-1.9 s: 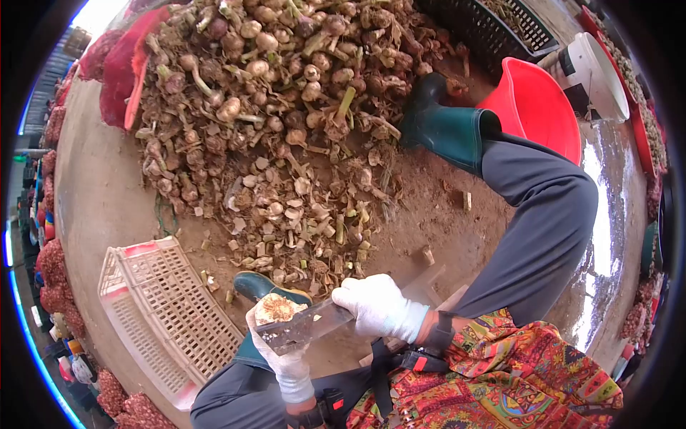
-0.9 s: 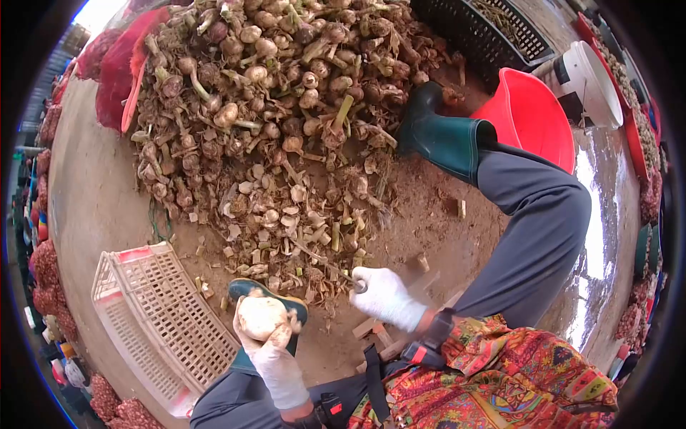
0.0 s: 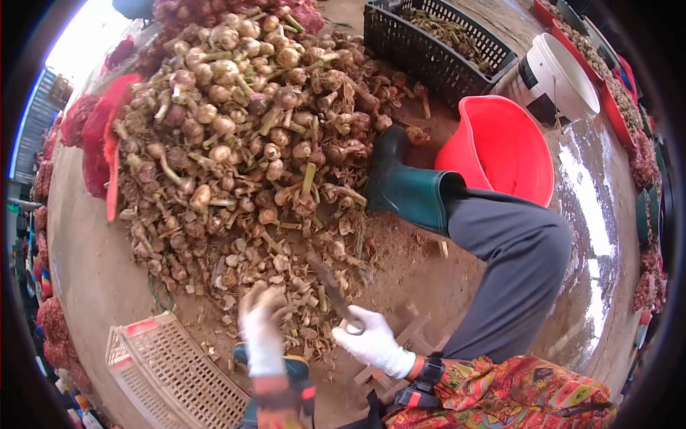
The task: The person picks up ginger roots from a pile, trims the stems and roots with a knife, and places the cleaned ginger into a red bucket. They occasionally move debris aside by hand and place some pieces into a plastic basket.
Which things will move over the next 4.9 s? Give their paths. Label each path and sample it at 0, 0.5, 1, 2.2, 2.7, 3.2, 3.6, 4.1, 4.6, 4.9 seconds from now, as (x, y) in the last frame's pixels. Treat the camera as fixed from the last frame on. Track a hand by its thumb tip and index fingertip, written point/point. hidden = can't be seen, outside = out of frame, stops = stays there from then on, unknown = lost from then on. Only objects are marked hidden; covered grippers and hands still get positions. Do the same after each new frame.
metal cleaver knife: (333, 292) (359, 267) (297, 414) (302, 349) (313, 358) (303, 326) (318, 292) (320, 352) (299, 424) (306, 397)
purplish bulb with roots: (338, 251) (288, 286) (255, 415) (269, 400) (257, 386) (160, 338) hidden hidden hidden hidden
pale bulb with stem: (200, 197) (200, 197) (200, 197) (200, 197) (200, 197) (200, 197) (199, 196) (247, 387) (266, 419) (273, 396)
left hand: (264, 293)/(261, 287) (305, 295)/(288, 277) (279, 423)/(251, 407) (291, 404)/(257, 387) (258, 395)/(246, 378) (151, 341)/(151, 328) (205, 192)/(190, 195) (255, 394)/(231, 362) (271, 423)/(254, 404) (284, 407)/(265, 389)
right hand: (333, 331)/(341, 330) (347, 316)/(356, 317) (338, 404)/(328, 398) (336, 363)/(335, 357) (323, 373)/(330, 367) (325, 355)/(335, 349) (331, 321)/(341, 319) (331, 369)/(336, 361) (336, 406)/(328, 402) (341, 379)/(333, 372)

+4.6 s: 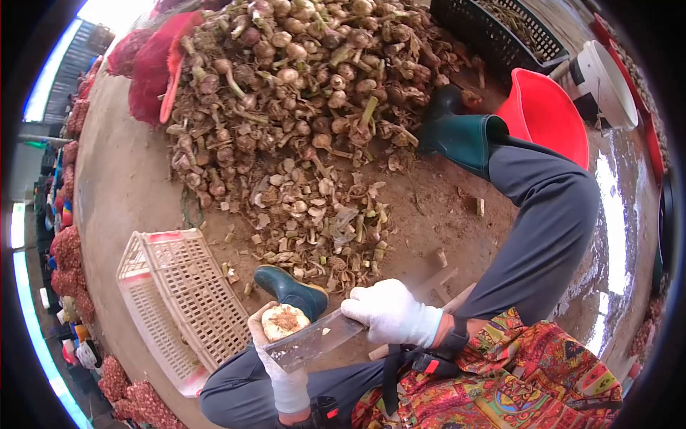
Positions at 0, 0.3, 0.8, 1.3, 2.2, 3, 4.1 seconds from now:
metal cleaver knife: (316, 339) (326, 316) (339, 289) (327, 275) (323, 296) (343, 245) (348, 243)
pale bulb with stem: (284, 322) (297, 300) (257, 296) (278, 311) (289, 312) hidden hidden
left hand: (289, 325)/(274, 305) (307, 313)/(289, 294) (275, 307)/(254, 288) (296, 318)/(270, 292) (308, 328)/(283, 300) (285, 193)/(286, 190) (70, 323)/(70, 311)
right hand: (360, 324)/(353, 316) (367, 303)/(361, 293) (345, 299)/(353, 296) (361, 288)/(363, 283) (364, 292)/(359, 285) (373, 260)/(377, 258) (369, 271)/(376, 267)

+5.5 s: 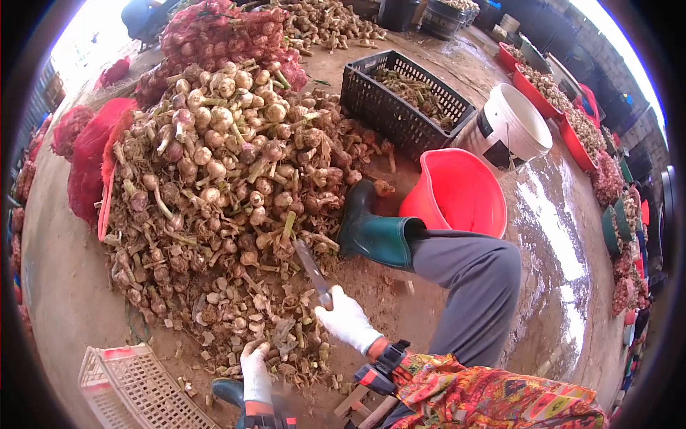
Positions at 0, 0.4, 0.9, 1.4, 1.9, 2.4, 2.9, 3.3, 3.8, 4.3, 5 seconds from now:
metal cleaver knife: (314, 273) (278, 209) (227, 355) (288, 386) (302, 394) (293, 397) (291, 407) (300, 414) (301, 368) (285, 369) (308, 385)
brown bulb with green stem: (282, 249) (264, 291) (241, 348) (244, 384) (272, 406) (275, 404) (267, 397) (271, 405) (278, 416) (264, 407) (249, 405)
left hand: (264, 345)/(263, 339) (259, 351)/(258, 346) (227, 344)/(243, 338) (243, 391)/(228, 373) (270, 404)/(249, 385) (282, 407)/(256, 388) (293, 410)/(254, 386) (277, 404)/(259, 393) (296, 416)/(263, 403) (290, 414)/(248, 389) (259, 412)/(245, 400)
right hand: (319, 306)/(330, 300) (283, 245)/(291, 236) (260, 358)/(257, 348) (310, 400)/(315, 388) (327, 396)/(329, 387) (333, 392)/(328, 385) (336, 398)/(325, 391) (339, 401)/(327, 395) (336, 381)/(329, 375) (299, 405)/(302, 396) (312, 393)/(321, 386)

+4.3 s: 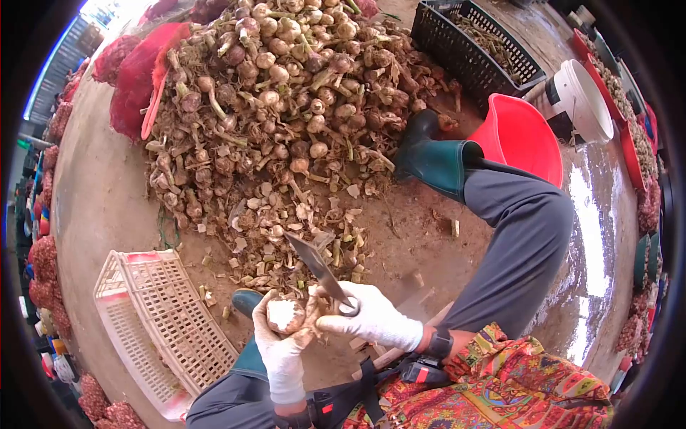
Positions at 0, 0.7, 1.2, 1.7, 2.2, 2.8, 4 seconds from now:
metal cleaver knife: (320, 272) (341, 295) (335, 272) (335, 272) (332, 275) (338, 283) (339, 283)
brown bulb with green stem: (285, 316) (269, 311) (157, 349) hidden hidden hidden hidden
left hand: (313, 327)/(273, 293) (279, 320)/(267, 305) (161, 351)/(164, 341) (211, 322)/(211, 316) (222, 320)/(219, 313) (223, 316)/(222, 326) (236, 311)/(238, 309)
right hand: (326, 317)/(330, 309) (343, 305)/(354, 300) (353, 301)/(362, 296) stops

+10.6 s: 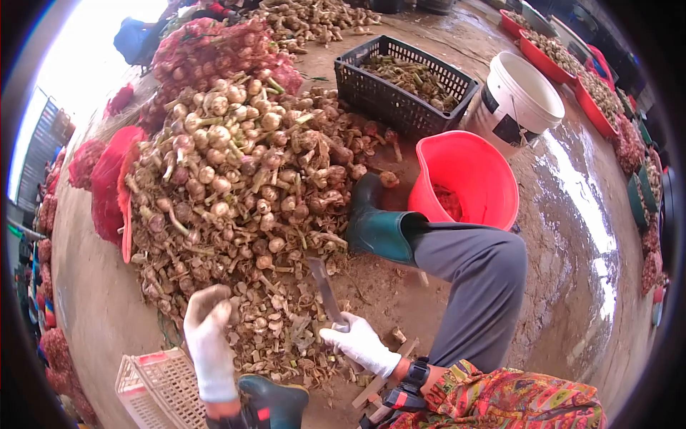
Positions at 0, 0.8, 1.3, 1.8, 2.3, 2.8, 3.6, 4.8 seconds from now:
metal cleaver knife: (327, 293) (372, 268) (373, 266) (378, 272) (372, 271) (308, 346) (302, 385) (312, 340)
dirty bulb with long brown stem: hidden hidden (287, 288) (441, 186) (463, 207) (463, 207) hidden hidden
small tan bulb: hidden hidden hidden hidden (287, 248) (278, 336) (274, 380) hidden
left hand: (228, 307)/(223, 293) (281, 264)/(275, 253) (305, 260)/(298, 262) (359, 179)/(339, 153) (289, 245)/(273, 245) (297, 348)/(272, 321) (281, 381)/(268, 376) (148, 415)/(150, 398)
right hand: (322, 334)/(328, 329) (354, 298)/(361, 302) (355, 293)/(362, 301) (361, 305)/(366, 307) (352, 301)/(357, 307) (342, 353)/(344, 344) (336, 378)/(329, 371) (331, 363)/(336, 359)

